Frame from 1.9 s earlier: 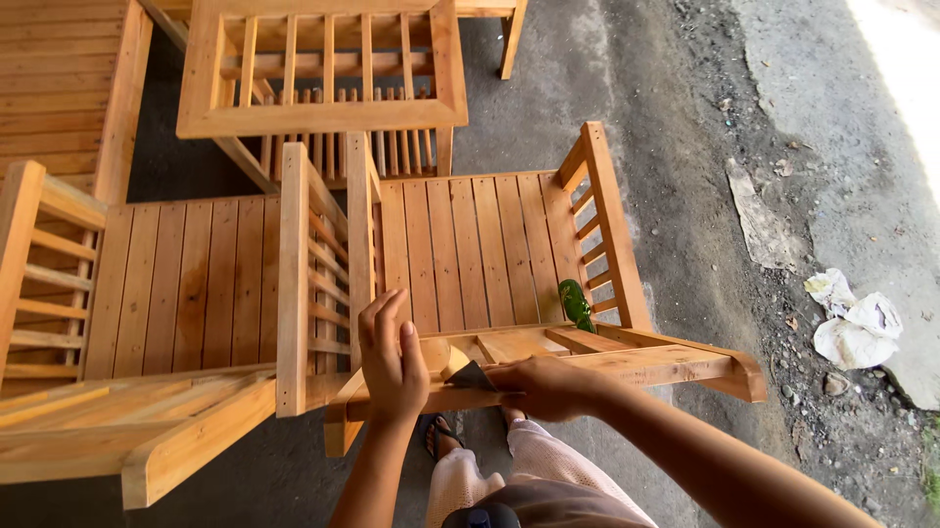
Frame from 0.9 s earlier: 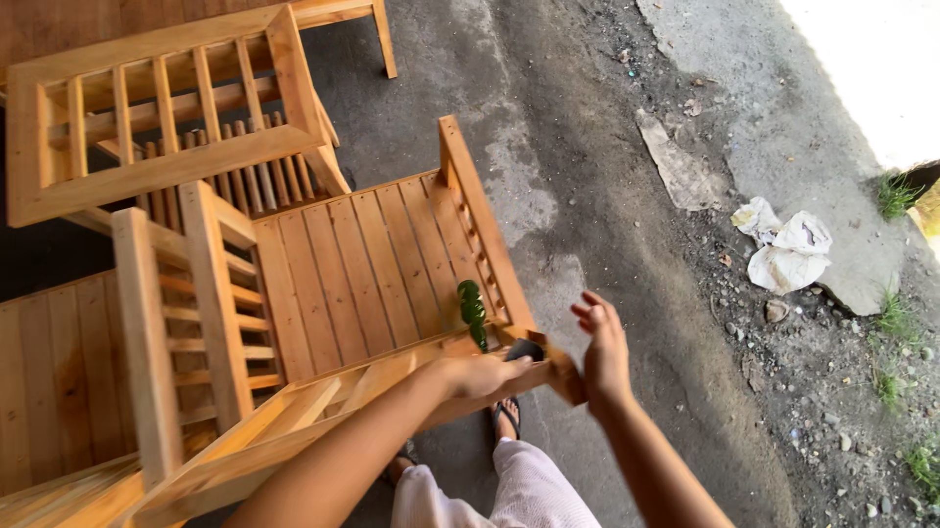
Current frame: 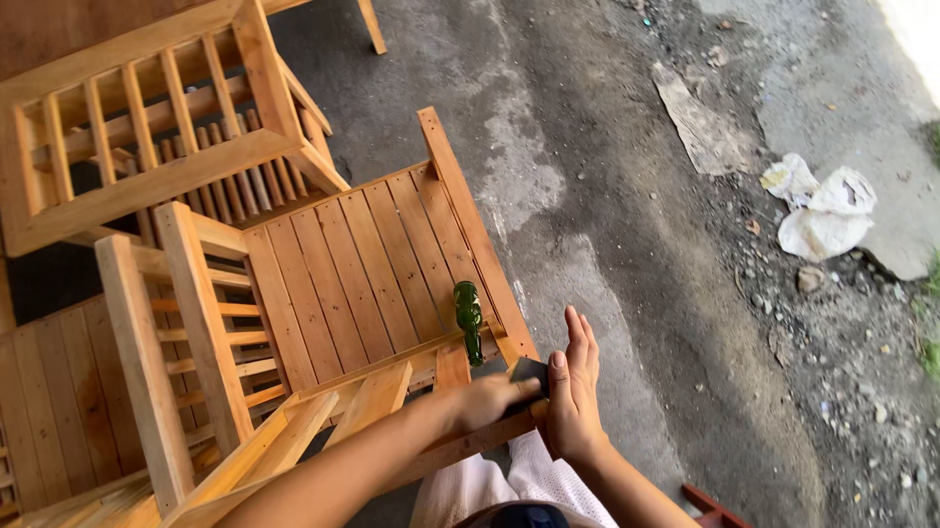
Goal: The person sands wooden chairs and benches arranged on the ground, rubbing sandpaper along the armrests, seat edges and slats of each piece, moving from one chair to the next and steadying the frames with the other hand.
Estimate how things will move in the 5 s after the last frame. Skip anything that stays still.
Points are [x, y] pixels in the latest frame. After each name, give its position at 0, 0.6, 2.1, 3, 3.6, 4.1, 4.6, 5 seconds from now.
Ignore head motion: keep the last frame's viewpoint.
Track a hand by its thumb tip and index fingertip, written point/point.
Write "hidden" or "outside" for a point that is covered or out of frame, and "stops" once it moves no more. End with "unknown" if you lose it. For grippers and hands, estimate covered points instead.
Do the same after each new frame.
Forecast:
sheet of sandpaper, dark grey with tan back: [529, 378] [533, 374] [526, 383] [508, 339] [517, 415] [506, 418] [539, 407] [548, 413]
left hand: [538, 385]/[565, 394] [546, 385]/[562, 390] [534, 392]/[563, 384] [506, 361]/[523, 360] [529, 428]/[554, 395] [512, 442]/[545, 402] [553, 422]/[589, 399] [552, 444]/[576, 386]
right hand: [560, 354]/[574, 310] [592, 383]/[630, 337] [594, 366]/[631, 327] [592, 364]/[626, 327] [594, 369]/[629, 328] [593, 368]/[629, 327] [601, 371]/[638, 329] [637, 379]/[668, 343]

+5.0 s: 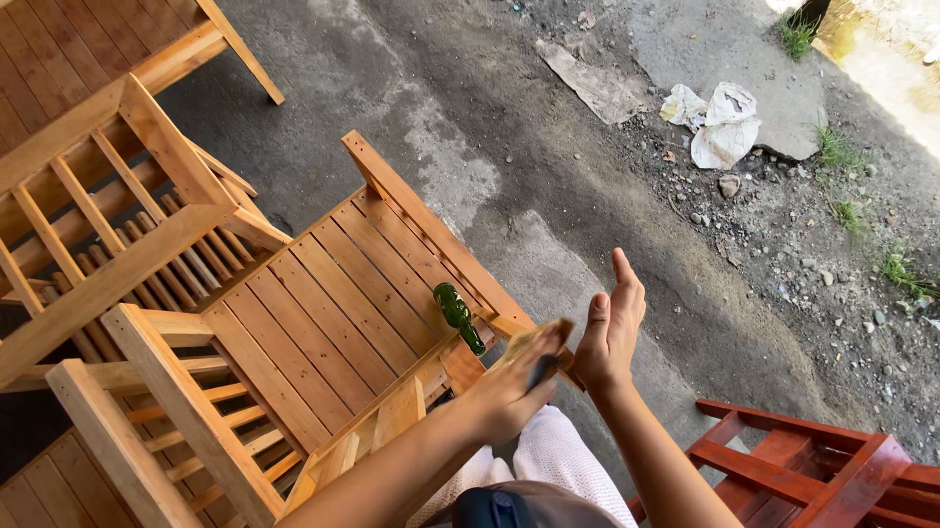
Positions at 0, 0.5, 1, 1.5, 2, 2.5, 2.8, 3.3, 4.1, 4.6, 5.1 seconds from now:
sheet of sandpaper, dark grey with tan back: [540, 355] [565, 317] [558, 323] [505, 324] [475, 327] [489, 310] [480, 320] [507, 290] [441, 308] [450, 321] [426, 305]
left hand: [553, 379]/[556, 323] [599, 373]/[592, 316] [599, 367]/[582, 307] [558, 338]/[525, 294] [523, 319]/[478, 290] [540, 303]/[504, 277] [525, 303]/[485, 276] [470, 285]/[475, 285] [445, 321]/[400, 291] [429, 329]/[361, 309] [438, 350]/[395, 333]
right hand: [602, 293]/[617, 256] [705, 319]/[696, 293] [698, 300]/[695, 269] [574, 256]/[548, 227] [552, 290]/[524, 266] [566, 265]/[538, 240] [576, 273]/[554, 241] [529, 264]/[495, 269] [455, 326]/[429, 294] [466, 351]/[441, 306] [454, 329]/[432, 309]

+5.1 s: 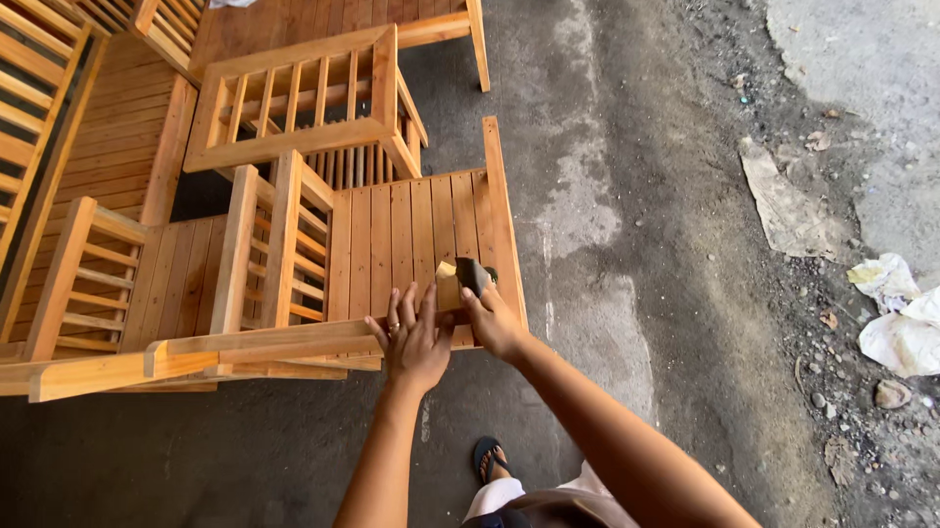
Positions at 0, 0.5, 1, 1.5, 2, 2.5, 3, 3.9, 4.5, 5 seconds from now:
sheet of sandpaper, dark grey with tan back: [460, 283] [470, 296] [461, 307] [481, 272] [490, 307] [510, 305] [511, 258] [503, 248] [531, 280] [542, 246]
left hand: [447, 321]/[428, 289] [458, 323]/[429, 284] [463, 349]/[411, 281] [434, 345]/[429, 277] [445, 332]/[445, 284] [450, 328]/[456, 276] [460, 336]/[461, 285] [460, 314]/[461, 264] [455, 311]/[461, 265] [461, 317]/[462, 265]
right hand: [465, 312]/[466, 292] [464, 316]/[476, 276] [454, 343]/[473, 296] [460, 323]/[478, 299] [472, 340]/[495, 294] [489, 324]/[514, 280] [500, 300]/[513, 270] [492, 285]/[521, 259] [506, 296]/[533, 273] [522, 262]/[528, 266]

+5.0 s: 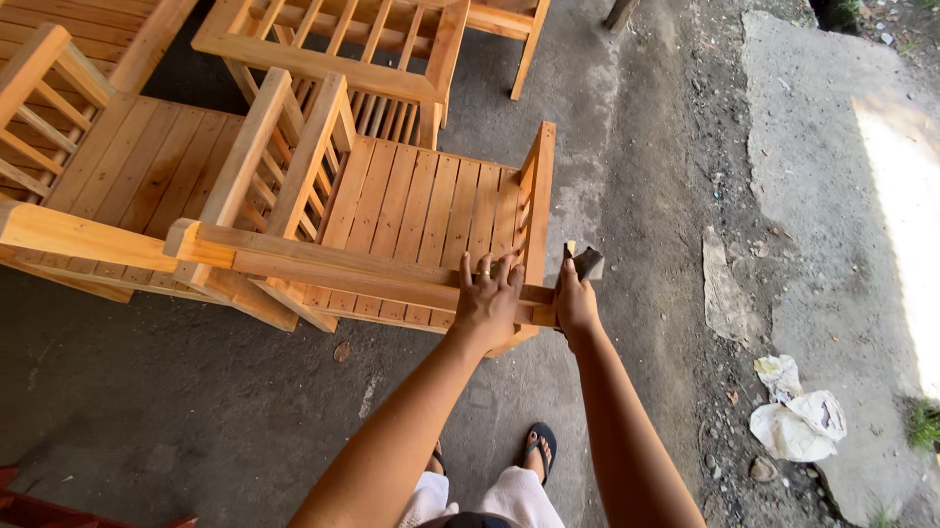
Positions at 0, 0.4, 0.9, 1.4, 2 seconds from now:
sheet of sandpaper, dark grey with tan back: [582, 267] [576, 275] [575, 275] [555, 304] [545, 290]
left hand: [498, 309]/[513, 260] [499, 309]/[516, 263] [499, 320]/[512, 267] [505, 324]/[516, 266] [509, 325]/[512, 273]
right hand: [563, 275]/[558, 281] [566, 280]/[554, 283] [561, 271]/[583, 255] [533, 303]/[559, 277] [534, 274]/[538, 281]

